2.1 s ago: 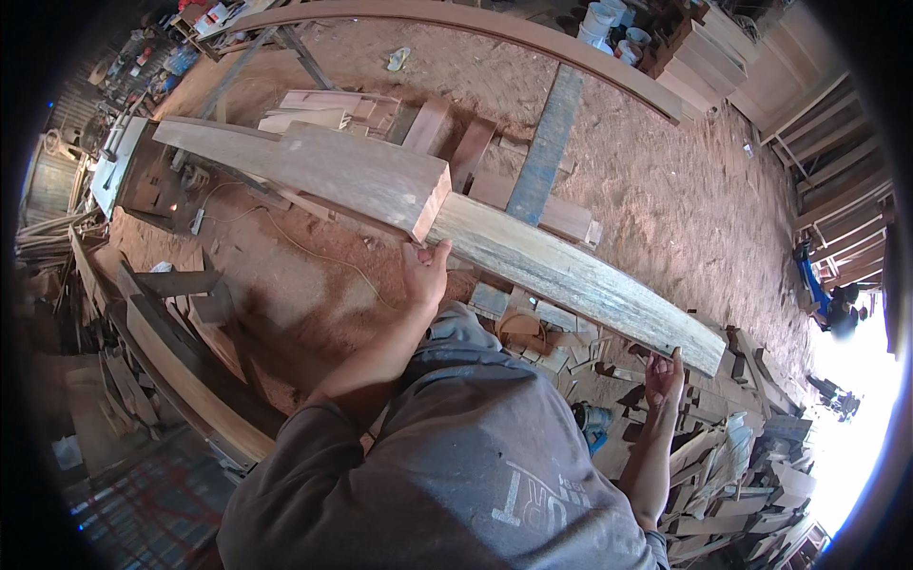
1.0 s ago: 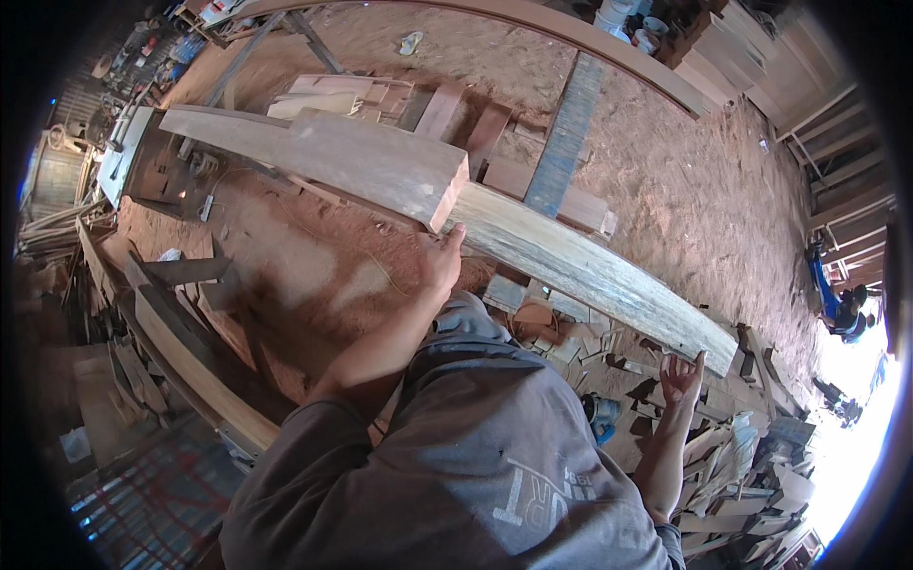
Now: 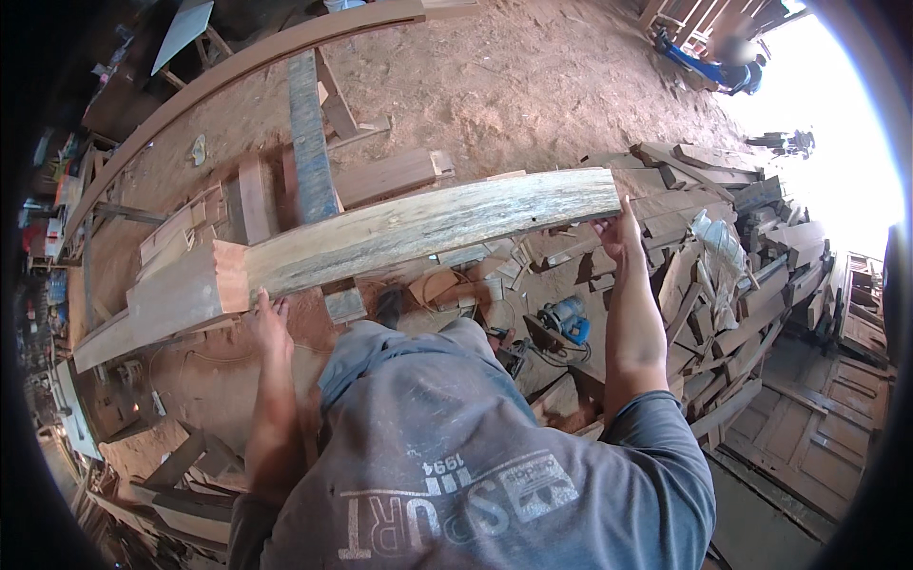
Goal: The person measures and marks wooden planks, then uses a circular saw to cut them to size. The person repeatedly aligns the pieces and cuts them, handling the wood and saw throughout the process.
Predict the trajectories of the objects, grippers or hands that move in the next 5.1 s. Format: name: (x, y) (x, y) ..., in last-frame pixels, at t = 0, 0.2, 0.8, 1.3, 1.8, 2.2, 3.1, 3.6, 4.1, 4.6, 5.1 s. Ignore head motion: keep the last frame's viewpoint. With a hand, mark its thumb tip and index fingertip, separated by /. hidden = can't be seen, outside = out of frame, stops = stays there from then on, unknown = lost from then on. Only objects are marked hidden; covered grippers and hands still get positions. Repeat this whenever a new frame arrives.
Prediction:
pale wooden plank with grey streaks: (432, 224) (435, 223) (434, 225) (433, 226) (397, 233) (502, 228) stops
left hand: (263, 287)/(257, 293) (263, 287)/(259, 294) (259, 287)/(262, 293) (271, 287)/(275, 286) (288, 282)/(272, 286) (298, 306)/(275, 308) (363, 272)/(371, 222) (356, 264)/(360, 212) (446, 225)/(476, 176) (447, 224)/(478, 180) (449, 237)/(477, 189)
right hand: (628, 195)/(605, 196) (622, 216)/(594, 207) (608, 223)/(580, 212) (633, 211)/(613, 203) (630, 189)/(634, 195) (414, 262)/(381, 200) (451, 259)/(420, 205) (436, 272)/(430, 214) (527, 455)/(525, 455) (505, 521)/(500, 521) (495, 505)/(499, 514)

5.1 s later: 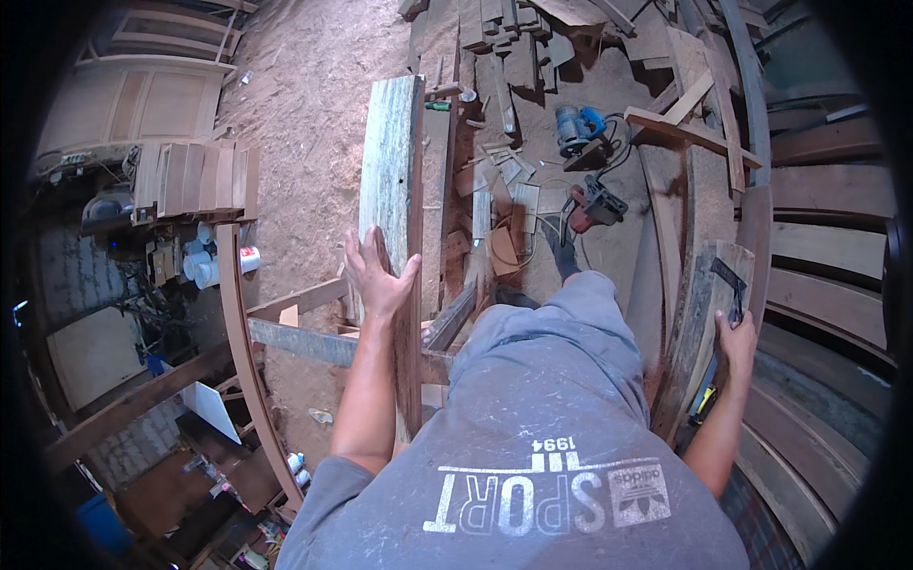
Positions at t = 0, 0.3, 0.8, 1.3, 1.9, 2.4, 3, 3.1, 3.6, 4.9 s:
metal try square with black handle: (730, 296) (732, 308) (698, 294) (461, 275) (434, 237) (422, 239) (415, 242) (412, 242) (411, 243) (384, 242)
black pen: (739, 306) (746, 304) (665, 288) (510, 263) (509, 240) (466, 232) (458, 232) (456, 232) (452, 225) (538, 232)
left hand: (415, 259)/(372, 226) (435, 265)/(409, 242) (531, 304)/(525, 272) (441, 300)/(438, 287) (404, 262)/(395, 264) (404, 264)/(393, 267) (406, 263)/(395, 268) (407, 263)/(396, 267) (407, 265)/(399, 265) (440, 280)/(430, 253)
right hand: (727, 314)/(741, 313) (727, 322)/(739, 317) (707, 281)/(707, 281) (499, 261)/(495, 256) (474, 234)/(469, 249) (437, 233)/(430, 229) (426, 235)/(424, 231) (423, 236)/(422, 231) (420, 231)/(418, 225) (503, 236)/(500, 231)

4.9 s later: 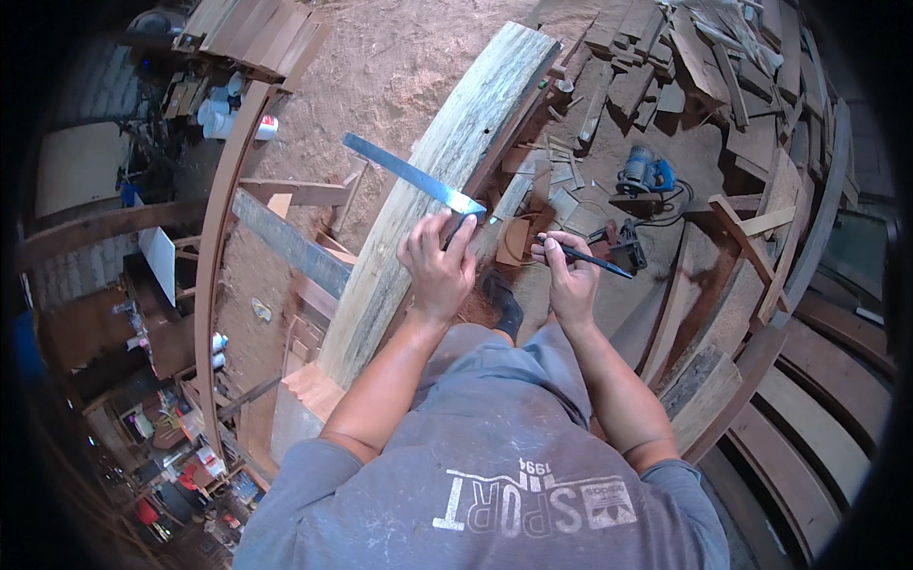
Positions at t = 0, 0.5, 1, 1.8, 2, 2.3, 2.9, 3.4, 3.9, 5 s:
metal try square with black handle: (428, 182) (424, 180) (429, 180) (440, 191) (493, 236) (577, 262) (694, 416) hidden hidden hidden
black pen: (585, 256) (581, 242) (535, 181) (560, 240) (608, 278) (625, 369) (697, 432) hidden hidden hidden
triangular wooden saw guide: (753, 239) (753, 239) (753, 239) (753, 239) (753, 239) (753, 239) (753, 239) (756, 241) (675, 169) (407, 202)
left hand: (463, 250)/(471, 218) (462, 240)/(467, 210) (466, 242)/(469, 210) (465, 251)/(460, 227) (474, 310)/(470, 284) (537, 281)/(546, 233) (442, 184)/(410, 154) (447, 188)/(417, 158) (412, 187)/(391, 167) (396, 233)/(372, 216)
right hand: (550, 241)/(548, 233) (543, 231)/(539, 223) (494, 181)/(491, 176) (527, 221)/(524, 203) (578, 260)/(602, 225) (629, 330)/(658, 307) (680, 444)/(687, 454) (753, 294)/(764, 303) (707, 237)/(722, 209) (491, 246)/(493, 205)

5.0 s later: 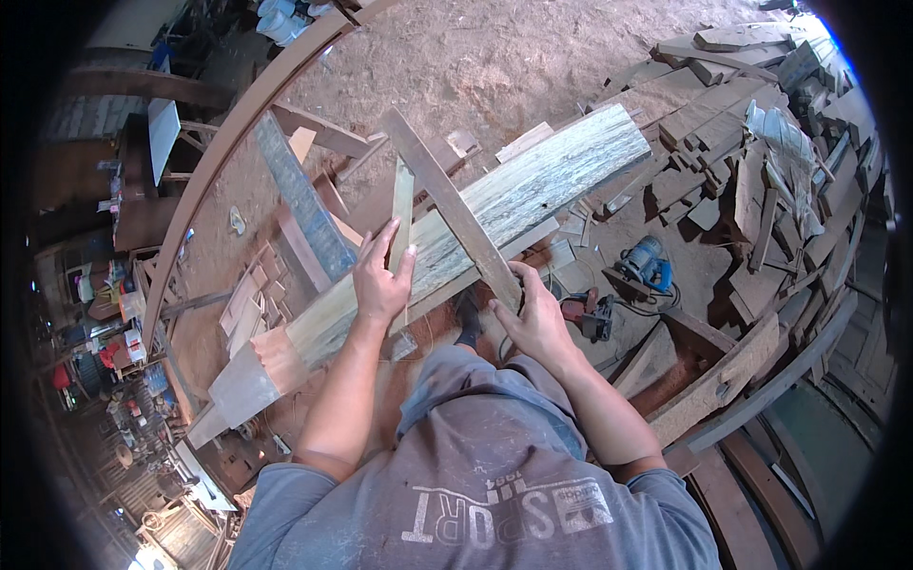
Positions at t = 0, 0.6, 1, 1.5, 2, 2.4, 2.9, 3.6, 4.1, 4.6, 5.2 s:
triangular wooden saw guide: (435, 221) (438, 221) (438, 220) (436, 219) (433, 227) (371, 246) (354, 271) (444, 219) (454, 204) (452, 201) (443, 193)
red circular saw: (586, 313) (586, 313) (586, 313) (586, 313) (586, 313) (586, 313) (597, 331) (635, 333) (558, 303) (534, 290) (512, 264)
left hand: (412, 247)/(396, 220) (410, 248)/(396, 222) (410, 247)/(399, 221) (410, 248)/(398, 223) (402, 248)/(396, 220) (350, 258)/(341, 229) (338, 261)/(326, 233) (411, 244)/(404, 213) (419, 241)/(414, 209) stops
right hand: (496, 303)/(513, 265) (495, 303)/(513, 265) (494, 304)/(513, 264) (493, 305)/(513, 266) (552, 278)/(549, 270) (575, 283)/(575, 290) (586, 315)/(599, 309) (633, 350)/(646, 330) (576, 330)/(595, 312) (549, 320)/(566, 314) (529, 291)/(546, 278)

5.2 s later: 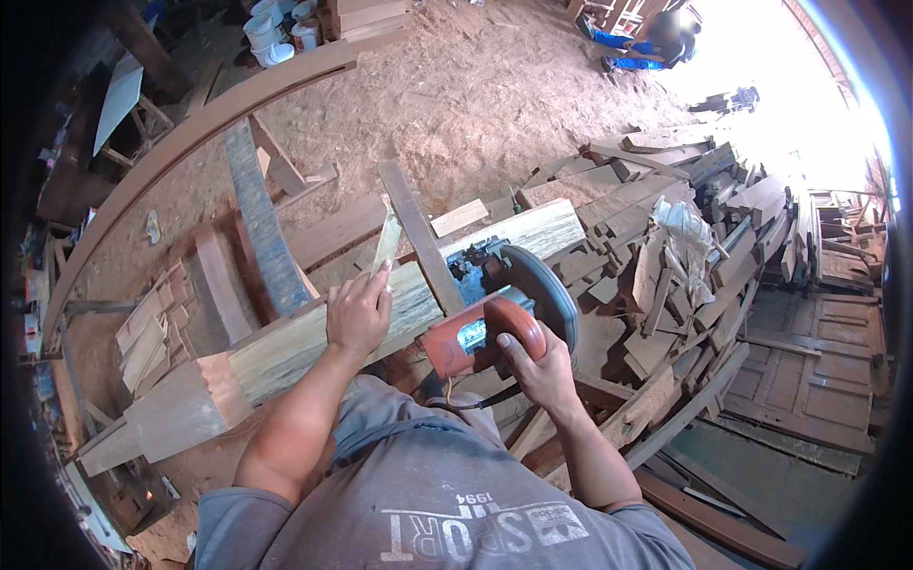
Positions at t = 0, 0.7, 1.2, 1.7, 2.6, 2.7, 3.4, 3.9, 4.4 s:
triangular wooden saw guide: (409, 249) (406, 242) (402, 236) (395, 229) (442, 282) (427, 279) (285, 294) (339, 307) (439, 271)
red circular saw: (499, 313) (487, 289) (479, 276) (463, 265) (545, 382) (525, 388) (485, 395) (514, 371) (514, 371)
left hand: (386, 292)/(386, 264) (386, 292)/(386, 261) (386, 293)/(386, 265) (377, 300)/(378, 273) (368, 286)/(367, 262) (356, 288)/(354, 264) (303, 296)/(295, 267) (321, 317)/(313, 292) (373, 295)/(370, 269)
right hand: (501, 337)/(507, 329) (489, 309)/(493, 298) (477, 281)/(480, 269) (462, 248)/(465, 242) (549, 374)/(545, 377) (530, 375)/(527, 381) (481, 395)/(483, 394) (464, 303)/(455, 300) (490, 238)/(490, 239)

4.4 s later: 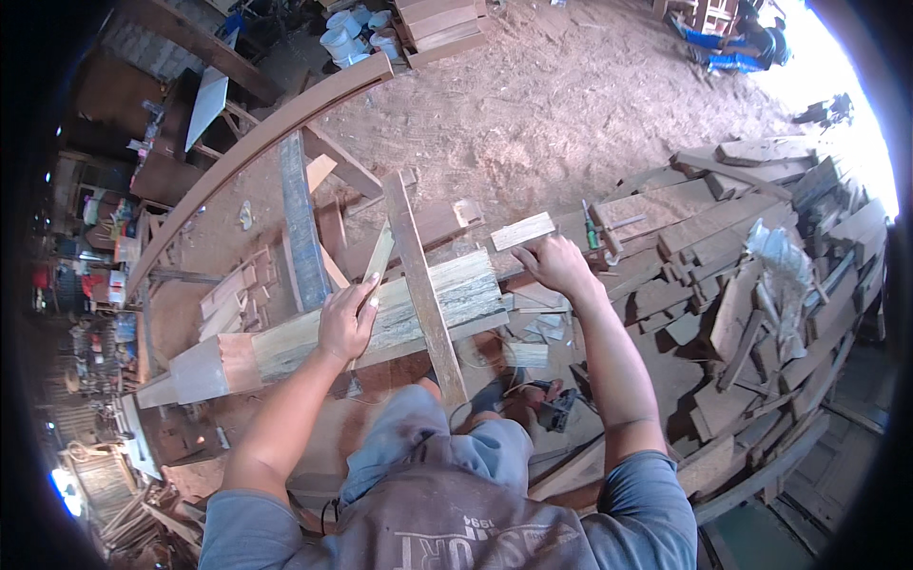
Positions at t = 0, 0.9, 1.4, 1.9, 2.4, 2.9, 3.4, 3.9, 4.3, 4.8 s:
pale wooden plank with grey streaks: (388, 319) (388, 319) (388, 319) (388, 319) (375, 316) (366, 328) (376, 327) (383, 335) (417, 357) (475, 168)
triangular wooden saw guide: (405, 292) (488, 350) (652, 507) (640, 489) (646, 500) hidden hidden hidden hidden hidden
left hand: (376, 305)/(376, 279) (372, 294)/(375, 269) (384, 291)/(376, 266) (386, 300)/(379, 273) (394, 304)/(381, 270) (334, 350)/(313, 323) (300, 380)/(304, 381) (296, 369)/(302, 371) (312, 373)/(318, 370) (349, 309)/(320, 286)
right hand: (515, 259)/(523, 260) (528, 388)/(512, 389) (631, 535)/(612, 528) (623, 525)/(621, 536) (505, 285)/(504, 290) (504, 287)/(504, 287) (510, 292)/(522, 289) (531, 316)/(538, 315) (585, 341)/(578, 333) (616, 185)/(617, 179)

